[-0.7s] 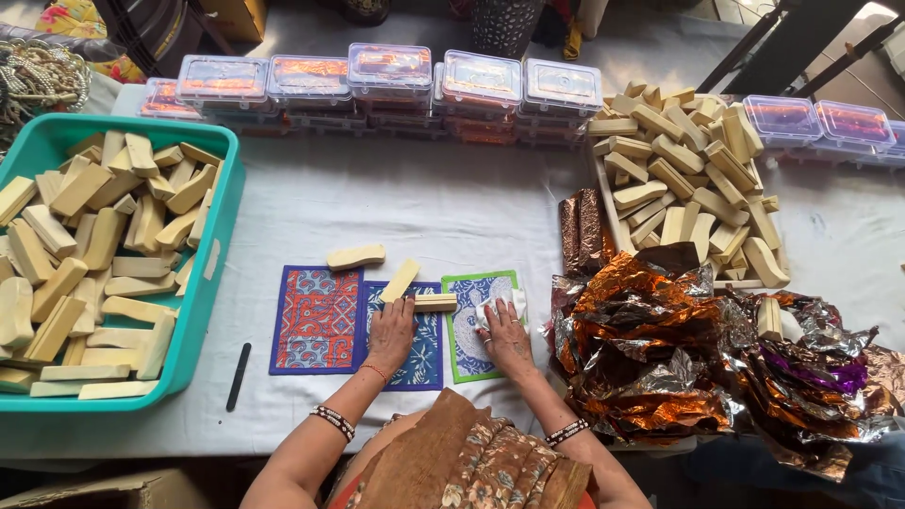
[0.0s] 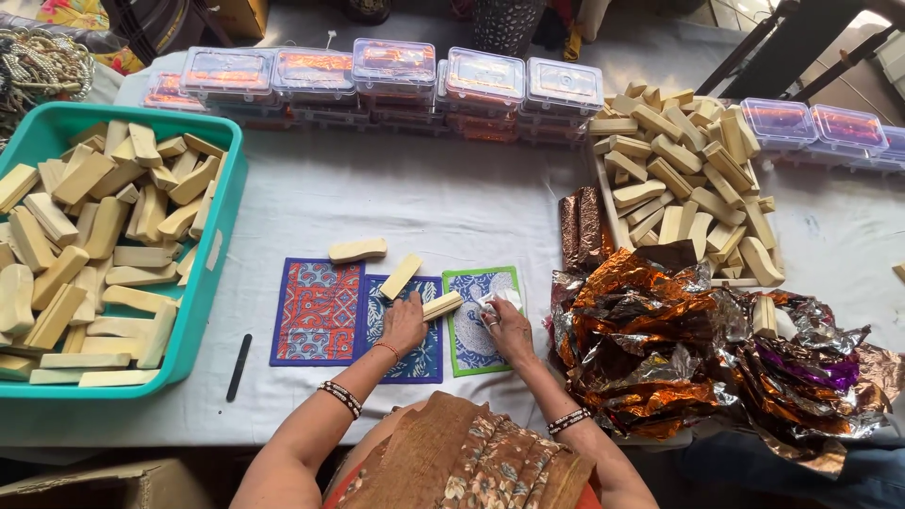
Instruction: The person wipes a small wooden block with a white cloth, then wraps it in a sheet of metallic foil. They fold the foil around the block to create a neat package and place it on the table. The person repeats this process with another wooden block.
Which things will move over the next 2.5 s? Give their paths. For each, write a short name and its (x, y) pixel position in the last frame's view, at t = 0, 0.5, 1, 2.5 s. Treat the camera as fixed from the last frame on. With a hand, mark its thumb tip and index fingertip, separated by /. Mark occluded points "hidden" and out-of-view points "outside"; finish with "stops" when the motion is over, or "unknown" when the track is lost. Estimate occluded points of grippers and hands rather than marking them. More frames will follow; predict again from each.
small wooden block: (441, 305) (470, 328) (470, 305) (434, 316)
white cloth: (502, 301) (494, 291) (482, 320) (505, 303)
left hand: (422, 318)/(416, 302) (474, 326)/(465, 345) (469, 348)/(455, 333) (425, 306)/(413, 283)
right hand: (485, 315)/(488, 303) (488, 300)/(486, 296) (462, 314)/(460, 316) (475, 329)/(488, 300)

